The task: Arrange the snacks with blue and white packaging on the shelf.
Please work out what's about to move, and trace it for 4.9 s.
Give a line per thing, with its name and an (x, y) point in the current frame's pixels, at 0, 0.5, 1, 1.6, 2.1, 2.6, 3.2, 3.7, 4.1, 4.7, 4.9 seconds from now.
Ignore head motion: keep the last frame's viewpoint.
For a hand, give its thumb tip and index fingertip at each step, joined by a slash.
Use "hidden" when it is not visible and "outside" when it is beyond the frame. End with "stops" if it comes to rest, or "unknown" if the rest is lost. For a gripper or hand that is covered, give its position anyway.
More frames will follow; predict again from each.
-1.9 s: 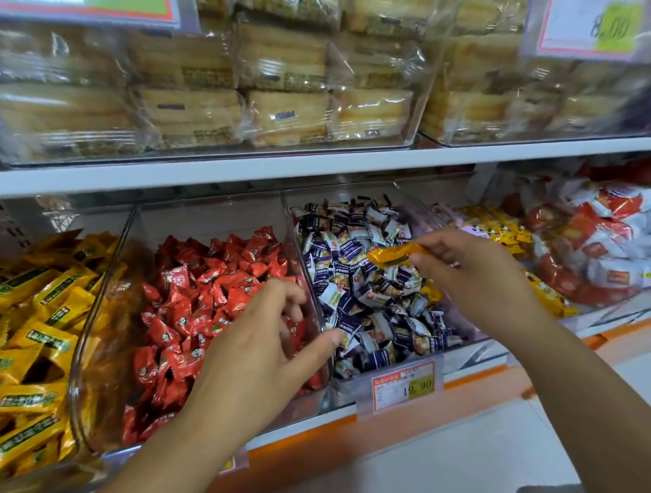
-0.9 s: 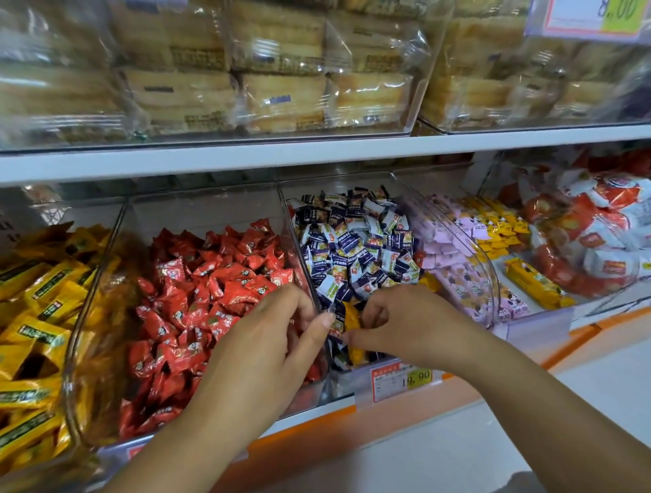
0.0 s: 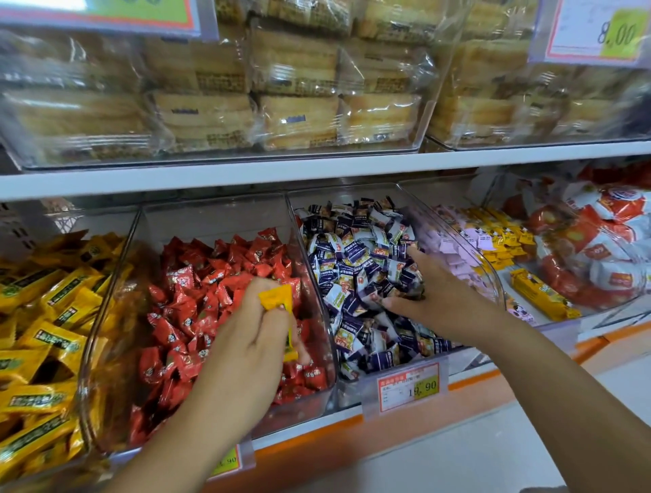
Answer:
yellow wrapped candy: (280, 313) (308, 343) (312, 342) (314, 341) (285, 315) (270, 315) (262, 313) (274, 316) hidden hidden hidden
yellow wrapped candy: hidden hidden hidden (410, 305) (379, 299) (287, 312) (281, 316) (295, 319) (276, 322) (309, 345) (311, 351)
yellow wrapped candy: hidden hidden (356, 287) (356, 287) (356, 287) (356, 289) (347, 328) (328, 323) hidden hidden hidden
red wrapped candy: hidden hidden (379, 302) (379, 302) (379, 302) (379, 302) (378, 299) (378, 297) (377, 295) (331, 278) (314, 271)
left hand: (283, 301)/(296, 317) (356, 347)/(315, 343) (357, 346)/(325, 341) (357, 356)/(322, 345) (310, 309)/(323, 312) (311, 315)/(312, 304) (315, 310)/(307, 286) (359, 337)/(322, 289) (300, 331)/(303, 314) (357, 347)/(324, 349) (357, 355)/(326, 343)
right hand: (381, 300)/(403, 245) (374, 317)/(389, 259) (397, 253)/(396, 235) (406, 316)/(398, 295) (387, 284)/(381, 269) (371, 276)/(374, 285) (347, 308)/(343, 299) (336, 311)/(335, 304) (372, 294)/(380, 293) (374, 258)/(374, 253) (343, 252)/(344, 239)

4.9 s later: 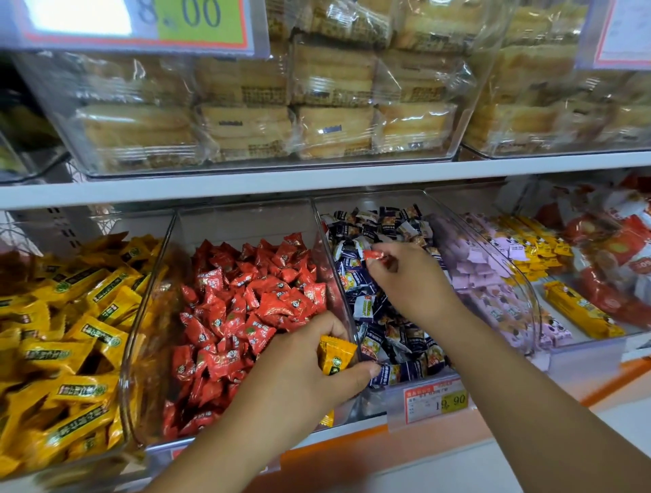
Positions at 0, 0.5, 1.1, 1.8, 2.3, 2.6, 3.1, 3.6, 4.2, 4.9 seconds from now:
red wrapped candy: (340, 277) (292, 257) hidden hidden hidden hidden hidden hidden hidden hidden
red wrapped candy: (376, 256) (332, 259) hidden hidden hidden hidden hidden hidden hidden hidden
red wrapped candy: hidden hidden hidden hidden (371, 271) (371, 271) (371, 271) (371, 271) (387, 278) (356, 225)
right hand: (368, 258)/(369, 245) (312, 262)/(304, 227) (361, 381)/(334, 288) (405, 283)/(406, 256) (362, 317)/(359, 271) (368, 312)/(364, 282) (404, 291)/(412, 216) (398, 281)/(375, 277) (372, 282)/(380, 288) (345, 232)/(336, 209)

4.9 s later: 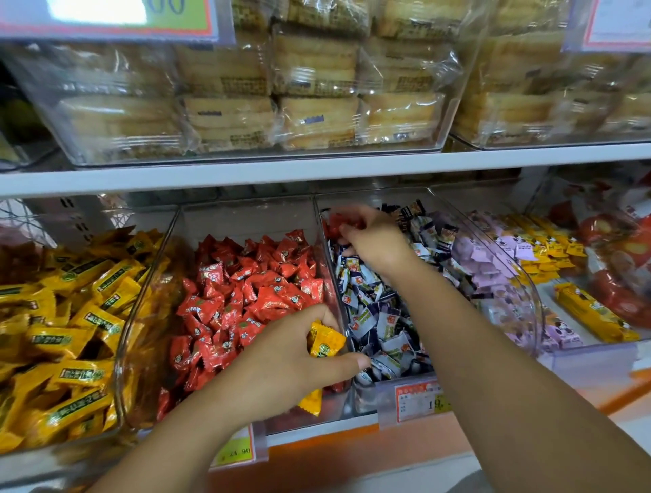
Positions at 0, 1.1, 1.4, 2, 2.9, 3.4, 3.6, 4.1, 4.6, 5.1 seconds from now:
red wrapped candy: (348, 220) (368, 265) hidden hidden hidden hidden hidden hidden hidden hidden
red wrapped candy: (334, 227) (354, 243) hidden hidden hidden hidden hidden hidden hidden hidden
right hand: (344, 228)/(336, 205) (359, 225)/(348, 231) (293, 225)/(277, 205) (425, 267)/(409, 264) (367, 261)/(357, 262) (361, 278)/(370, 275) (400, 276)/(416, 287) (350, 271)/(341, 257) (346, 250)/(338, 249) (337, 302)/(321, 271)

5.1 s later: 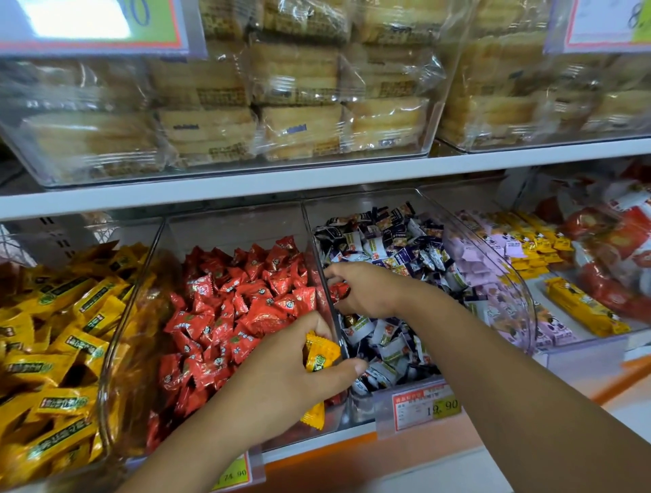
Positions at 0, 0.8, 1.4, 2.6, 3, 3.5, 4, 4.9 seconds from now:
yellow wrapped candy: (321, 355) (322, 354) (322, 355) (301, 327) (303, 332) (311, 346) (314, 350) (299, 334)
yellow wrapped candy: (362, 298) (362, 298) (362, 298) (379, 271) (335, 316) (332, 354) (332, 351) (327, 333)
red wrapped candy: (339, 291) (349, 290) (288, 255) hidden hidden hidden hidden hidden
left hand: (370, 362)/(330, 355) (368, 361)/(330, 355) (368, 361)/(330, 353) (353, 327)/(328, 310) (352, 331)/(326, 332) (363, 347)/(331, 355) (363, 354)/(331, 355) (359, 346)/(343, 317)
right hand: (331, 309)/(313, 278) (330, 312)/(330, 296) (280, 269)/(274, 227) (395, 246)/(383, 240) (361, 281)/(359, 267) (372, 287)/(372, 298) (349, 317)/(375, 314) (343, 282)/(338, 289)

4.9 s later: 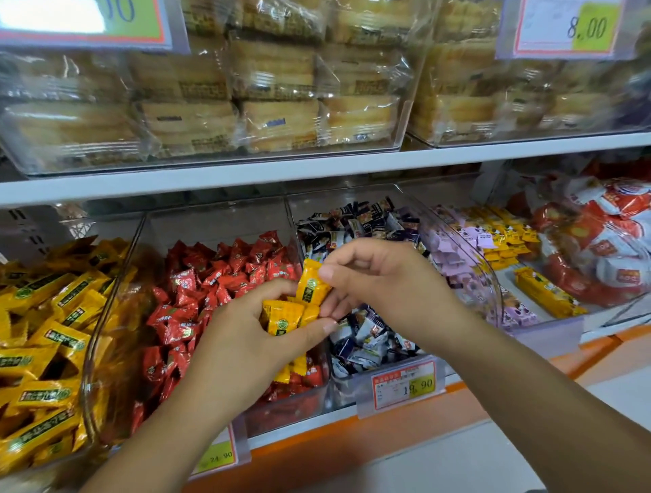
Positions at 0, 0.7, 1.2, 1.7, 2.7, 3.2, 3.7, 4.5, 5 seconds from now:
yellow wrapped candy: (282, 319) (291, 335) (296, 339) (298, 338) (295, 338) (289, 333) (280, 329) outside hidden
yellow wrapped candy: (308, 317) (313, 336) (316, 338) (317, 338) (315, 337) (311, 331) (304, 328) hidden hidden
yellow wrapped candy: (312, 286) (300, 299) (300, 299) (302, 299) (300, 300) (298, 296) (292, 290) outside hidden
yellow wrapped candy: hidden hidden (348, 297) (348, 297) (340, 296) (376, 282) (391, 280) hidden hidden
left hand: (339, 328)/(324, 303) (348, 342)/(332, 323) (348, 336)/(302, 271) (349, 339)/(328, 299) (347, 339)/(301, 275) (338, 324)/(317, 281) (330, 325)/(324, 312) outside outside
right hand: (323, 270)/(319, 278) (349, 372)/(320, 298) (343, 283)/(342, 256) (394, 260)/(382, 239) (342, 295)/(337, 273) (379, 253)/(361, 257) (377, 280)/(363, 244) outside outside

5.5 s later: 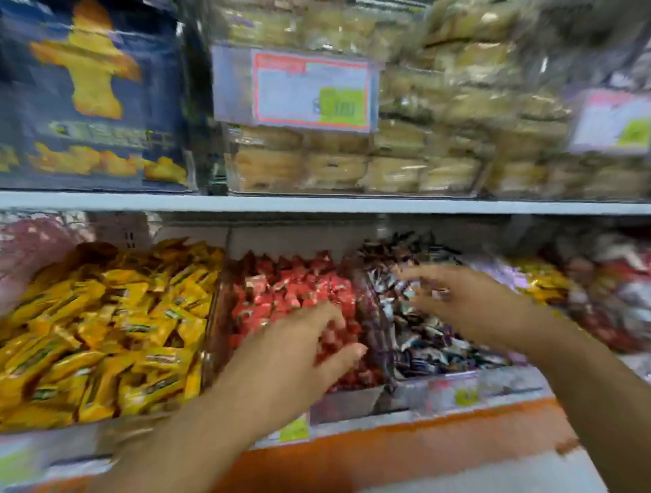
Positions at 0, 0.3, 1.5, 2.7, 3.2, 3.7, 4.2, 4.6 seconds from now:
handful of blue and white candies: hidden hidden (411, 347) (393, 342) (394, 328) (439, 270) hidden hidden
left hand: (368, 349)/(349, 325) (421, 361)/(379, 350) (418, 364)/(381, 350) (420, 366)/(381, 350) (418, 366)/(380, 350) (419, 364)/(382, 349) (420, 367)/(380, 352) (407, 330)/(383, 331)
right hand: (404, 301)/(388, 284) (415, 369)/(398, 313) (403, 363)/(390, 333) (390, 376)/(379, 314) (398, 354)/(380, 310) (423, 271)/(422, 258) (443, 298)/(435, 281) (441, 311)/(444, 302)

